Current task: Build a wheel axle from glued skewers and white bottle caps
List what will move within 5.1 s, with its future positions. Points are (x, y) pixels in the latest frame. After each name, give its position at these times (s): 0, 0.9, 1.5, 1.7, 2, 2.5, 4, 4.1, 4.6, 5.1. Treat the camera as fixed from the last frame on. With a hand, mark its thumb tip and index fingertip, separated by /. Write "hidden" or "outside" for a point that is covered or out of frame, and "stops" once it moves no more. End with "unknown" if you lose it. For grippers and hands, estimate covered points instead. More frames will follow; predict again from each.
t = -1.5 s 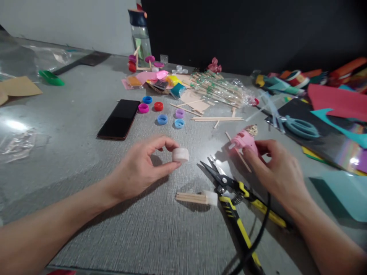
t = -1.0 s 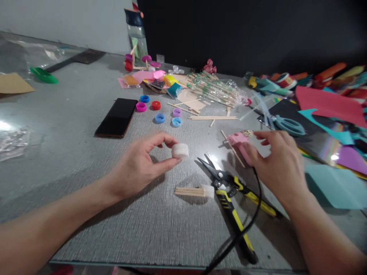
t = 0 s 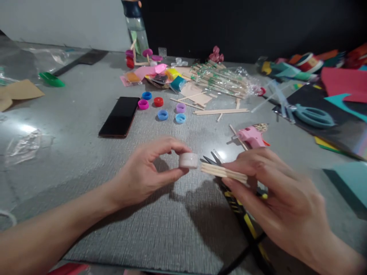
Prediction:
white bottle cap: (189, 160) (188, 172) (188, 174) (188, 174) (187, 174) (179, 173) (183, 179) (183, 179) (181, 179) (179, 177)
white bottle cap: (252, 182) (235, 153) stops
bundle of glued wooden skewers: (224, 173) (217, 178) (215, 179) (215, 179) (214, 180) (201, 175) (198, 181) (199, 181) (198, 182) (203, 183)
left hand: (186, 166)/(190, 158) (192, 176)/(198, 171) (188, 177)/(198, 173) (187, 177)/(197, 172) (187, 176)/(196, 170) (184, 178)/(181, 172) (187, 186)/(183, 186) (188, 186)/(183, 187) (187, 186)/(184, 184) (186, 179)/(188, 165)
right hand: (228, 176)/(222, 174) (224, 181)/(222, 186) (223, 184)/(219, 186) (222, 183)/(217, 183) (221, 181)/(216, 182) (215, 184)/(214, 166) (204, 182)/(202, 186) (204, 182)/(202, 186) (203, 182)/(201, 185) (247, 152)/(240, 150)

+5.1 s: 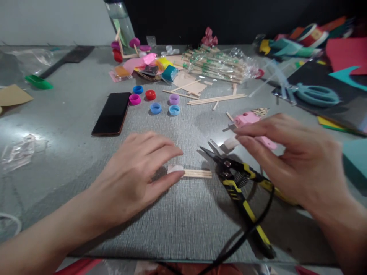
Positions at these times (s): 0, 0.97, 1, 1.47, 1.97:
pink hot glue gun: (251, 124) (250, 124) (250, 125) (261, 115) outside
bundle of glued wooden skewers: (198, 174) (207, 173) (207, 174) (204, 172) (192, 168)
left hand: (181, 172)/(182, 157) (203, 176)/(198, 172) (204, 176)/(199, 172) (201, 174)/(196, 172) (222, 145)/(232, 131)
right hand: (242, 138)/(235, 136) (250, 130)/(263, 127) (250, 130)/(263, 128) (266, 127)/(276, 135) (347, 94)/(328, 90)

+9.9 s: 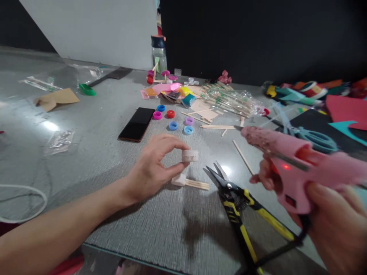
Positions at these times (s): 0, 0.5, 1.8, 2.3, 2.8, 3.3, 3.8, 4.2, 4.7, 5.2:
pink hot glue gun: (295, 162) (259, 151) (284, 130) (263, 149) (264, 154) stops
white bottle cap: (190, 156) (193, 163) (194, 164) (199, 169) (219, 185) (234, 180) (226, 182) (226, 182) (225, 182) (220, 184)
left hand: (186, 160)/(189, 153) (189, 168)/(192, 159) (188, 167)/(192, 159) (194, 173)/(197, 165) (206, 189)/(211, 176) (199, 190)/(200, 184) (198, 182)/(197, 182) (198, 179)/(199, 181) stops
right hand: (286, 165)/(264, 164) (260, 156)/(268, 164) (291, 144)/(281, 138) (266, 157)/(271, 153) (222, 196)/(221, 183) (232, 186)/(233, 178) (227, 189)/(224, 181) (227, 189)/(224, 177) (227, 190)/(222, 178) (227, 189)/(217, 179)

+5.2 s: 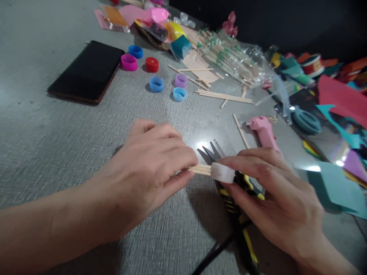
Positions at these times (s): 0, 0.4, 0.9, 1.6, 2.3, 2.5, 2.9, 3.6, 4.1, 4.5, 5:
white bottle cap: hidden hidden (164, 162) (165, 164) (162, 170) (163, 170) hidden hidden hidden hidden (157, 169)
white bottle cap: (222, 173) (219, 174) (220, 173) (222, 174) (211, 179) (211, 179) (214, 177) (211, 180) stops
bundle of glued wooden skewers: (198, 169) (195, 168) (190, 165) (191, 168) (183, 174) (184, 173) (190, 174) (193, 178) (194, 179) (192, 178) (183, 174)
left hand: (195, 167)/(192, 174) (194, 167)/(191, 175) (187, 174)/(192, 148) (164, 170)/(165, 168) (158, 175)/(147, 182) (158, 176)/(146, 186) (180, 182)/(181, 165) (187, 175)/(188, 180) (186, 176)/(186, 181) (189, 177)/(187, 178) (154, 176)/(147, 178)
right hand: (230, 178)/(222, 167) (226, 179)/(220, 173) (226, 178)/(222, 171) (229, 177)/(224, 171) (215, 182)/(213, 179) (213, 182)/(213, 179) (217, 180)/(218, 176) (216, 183)/(216, 180) (212, 183)/(216, 187) (214, 182)/(218, 188) (216, 182)/(218, 182)

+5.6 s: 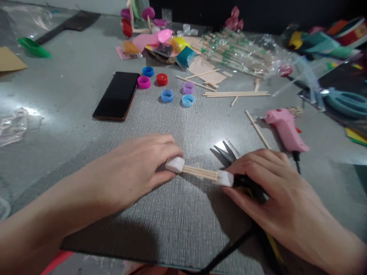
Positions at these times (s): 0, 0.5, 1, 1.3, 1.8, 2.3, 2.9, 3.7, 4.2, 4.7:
bundle of glued wooden skewers: (200, 173) (199, 173) (200, 173) (200, 172) (199, 174) (211, 179) (208, 177) stops
left hand: (181, 172)/(180, 169) (181, 170)/(178, 167) (185, 168)/(181, 168) (184, 168)/(175, 169) (179, 169)/(174, 174) (199, 184)/(205, 175) (211, 177)/(205, 181) stops
right hand: (226, 182)/(229, 179) (226, 185)/(224, 182) (226, 185)/(225, 182) (225, 183)/(224, 183) (224, 184)/(223, 185) (224, 183)/(223, 182) (227, 184)/(225, 182) (225, 184)/(223, 184) stops

